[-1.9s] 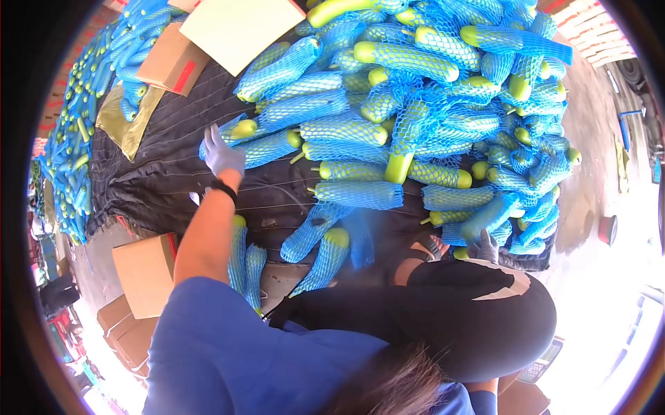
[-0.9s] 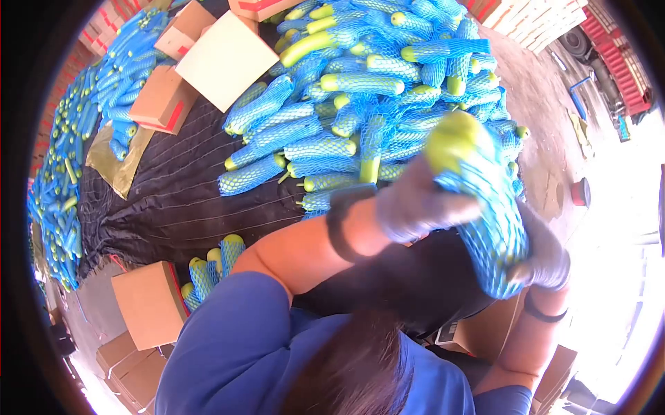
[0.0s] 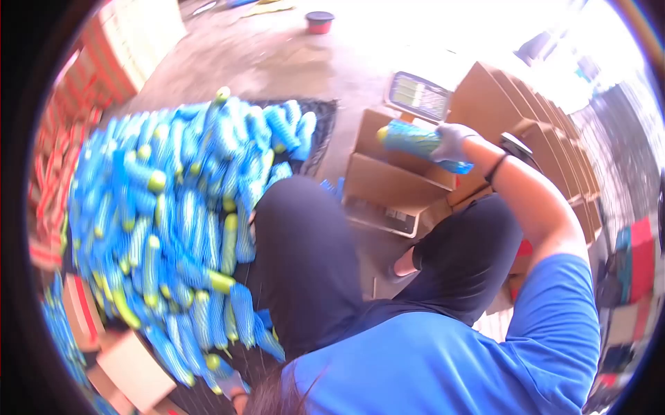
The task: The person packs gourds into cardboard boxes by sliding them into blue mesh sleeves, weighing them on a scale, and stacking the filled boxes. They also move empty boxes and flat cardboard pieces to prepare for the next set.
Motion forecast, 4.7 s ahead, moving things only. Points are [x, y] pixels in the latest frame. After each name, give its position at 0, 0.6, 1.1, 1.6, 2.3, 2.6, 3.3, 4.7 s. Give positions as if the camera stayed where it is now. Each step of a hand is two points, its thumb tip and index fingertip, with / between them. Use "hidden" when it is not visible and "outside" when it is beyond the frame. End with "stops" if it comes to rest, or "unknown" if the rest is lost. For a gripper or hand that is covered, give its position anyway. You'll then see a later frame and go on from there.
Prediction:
green gourd in blue mesh sleeve: [421, 143] [420, 160] hidden hidden [387, 164] [378, 166] [383, 160] hidden
green gourd in blue mesh sleeve: [221, 371] [213, 156] [411, 149] [413, 182] [390, 182] [390, 182] [390, 182] [398, 153]
open cardboard box: [397, 171] [397, 171] [397, 171] [397, 171] [405, 158] [396, 163] [397, 159] [391, 151]
left hand: [232, 372]/[215, 372] [237, 164]/[214, 116] [414, 158]/[418, 138] [405, 178]/[411, 166] [395, 149]/[385, 130] [345, 149]/[341, 145] [353, 143]/[339, 150] [334, 136]/[329, 141]
right hand: [437, 155]/[443, 142] [426, 152]/[420, 148] [470, 132]/[467, 119] [427, 152]/[423, 150] [401, 170]/[392, 166] [398, 175]/[387, 167] [402, 171]/[395, 155] [430, 142]/[433, 135]

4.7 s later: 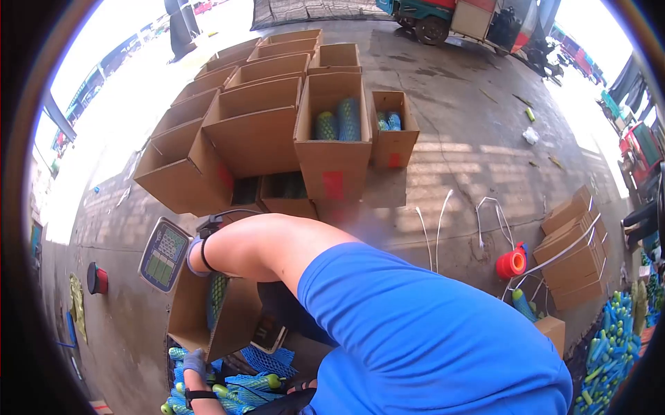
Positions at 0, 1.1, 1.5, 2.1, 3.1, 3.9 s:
green gourd in blue mesh sleeve: [216, 299] [418, 221] [406, 217] [401, 219] hidden hidden
open cardboard box: [213, 306] [429, 228] [401, 208] [396, 202] hidden hidden
left hand: [200, 349]/[204, 353] [371, 273]/[371, 265] [362, 251]/[353, 253] [173, 310]/[174, 303] outside [515, 392]/[528, 381]
right hand: [204, 278]/[199, 268] [454, 178]/[455, 176] [418, 158]/[418, 159] [398, 251]/[400, 240] [294, 265]/[292, 271] [174, 351]/[169, 344]

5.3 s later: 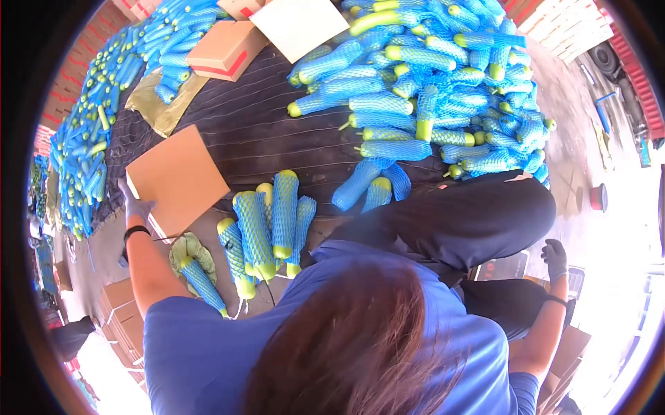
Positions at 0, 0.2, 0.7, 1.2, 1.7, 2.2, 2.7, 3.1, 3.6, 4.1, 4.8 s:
cardboard box with red tape: [177, 182] [193, 173] [220, 145] [227, 145] [296, 165] [299, 144] [444, 72] [602, 210] [519, 277] [514, 290] [522, 284]
left hand: [151, 197]/[134, 187] [166, 182]/[155, 162] [206, 148]/[194, 134] [187, 137]/[176, 138] [322, 180]/[337, 149] [344, 181]/[348, 164] [447, 46]/[461, 44] [584, 228]/[585, 235] [570, 253]/[578, 260] [568, 165]/[570, 161] [483, 52]/[482, 30]
right hand: [547, 246]/[545, 241] [546, 243]/[543, 238] [543, 233]/[540, 229] [545, 241]/[543, 236] [541, 240]/[541, 236] [546, 252]/[546, 245] [584, 274]/[585, 268] [608, 268]/[617, 273] [543, 311]/[544, 310] [546, 316]/[543, 317] [556, 293]/[568, 282]

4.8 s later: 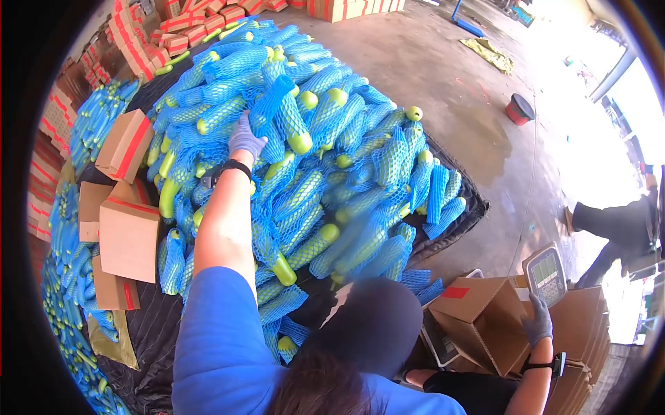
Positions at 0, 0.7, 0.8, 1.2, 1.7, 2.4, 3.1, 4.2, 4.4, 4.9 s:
green gourd in loose blue mesh sleeve: [264, 108] [491, 235] [522, 235] [524, 278] [554, 299] [548, 299] [540, 326] hidden hidden hidden
left hand: [265, 139]/[246, 112] [507, 223]/[501, 184] [536, 268]/[525, 206] [514, 300]/[539, 271] [533, 360]/[542, 310] [524, 337]/[532, 274] [505, 359]/[511, 334] [299, 139]/[269, 141] [313, 128]/[274, 110] [298, 123]/[295, 123]
right hand: [523, 319]/[534, 295] [508, 323]/[505, 239] [480, 309]/[506, 249] [494, 327]/[523, 277] [539, 327]/[538, 306] [499, 349]/[506, 345] [550, 342]/[535, 302] [449, 335]/[455, 314] [458, 324]/[460, 308] [493, 336]/[496, 319]

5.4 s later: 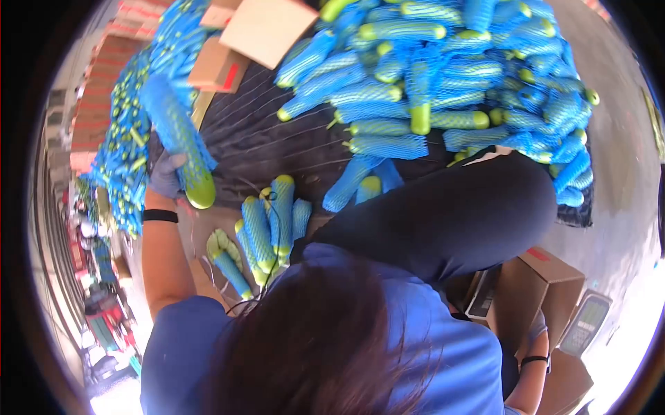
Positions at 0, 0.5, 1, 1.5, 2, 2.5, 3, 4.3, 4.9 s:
green gourd in blue mesh sleeve: [181, 143] [249, 231] [261, 207] hidden hidden hidden hidden hidden hidden
green gourd in blue mesh sleeve: [392, 64] [392, 64] [392, 64] [392, 64] [392, 64] [440, 28] [430, 54] stops
green gourd in blue mesh sleeve: [479, 13] [479, 13] [479, 13] [479, 13] [479, 13] [479, 13] [479, 13] [572, 309] hidden
left hand: [184, 161]/[198, 137] [259, 234]/[252, 228] [291, 206]/[269, 187] [403, 73]/[397, 62] [405, 47]/[399, 22] [437, 47]/[424, 27] [445, 21]/outside [560, 191]/[570, 186] [461, 39]/[462, 15]
right hand: [517, 315]/[521, 305] [522, 320]/[528, 308] [522, 321]/[527, 312] [536, 327]/[545, 316] [532, 332]/[542, 322] [558, 318]/[571, 303] [556, 321]/[564, 309] [575, 309]/[596, 301] [520, 286]/[531, 273]

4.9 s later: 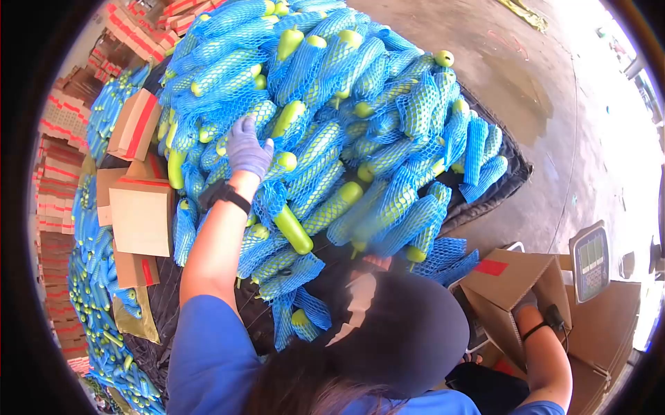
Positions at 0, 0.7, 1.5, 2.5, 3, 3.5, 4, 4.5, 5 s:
long green gourd in blue mesh sleeve: [231, 44] [228, 18] [299, 61] [611, 324] [613, 326] [616, 345] [609, 361] [541, 319] [516, 309]
left hand: [269, 141]/[254, 116] [232, 22]/outside [242, 81]/[269, 77] [598, 357]/[598, 344] [581, 380]/[601, 344] unknown
right hand: [497, 297]/[501, 276] [536, 316]/[536, 309] [564, 300]/[571, 287] [587, 402]/[573, 361] [584, 381]/[599, 336] [591, 379]/[586, 381] unknown

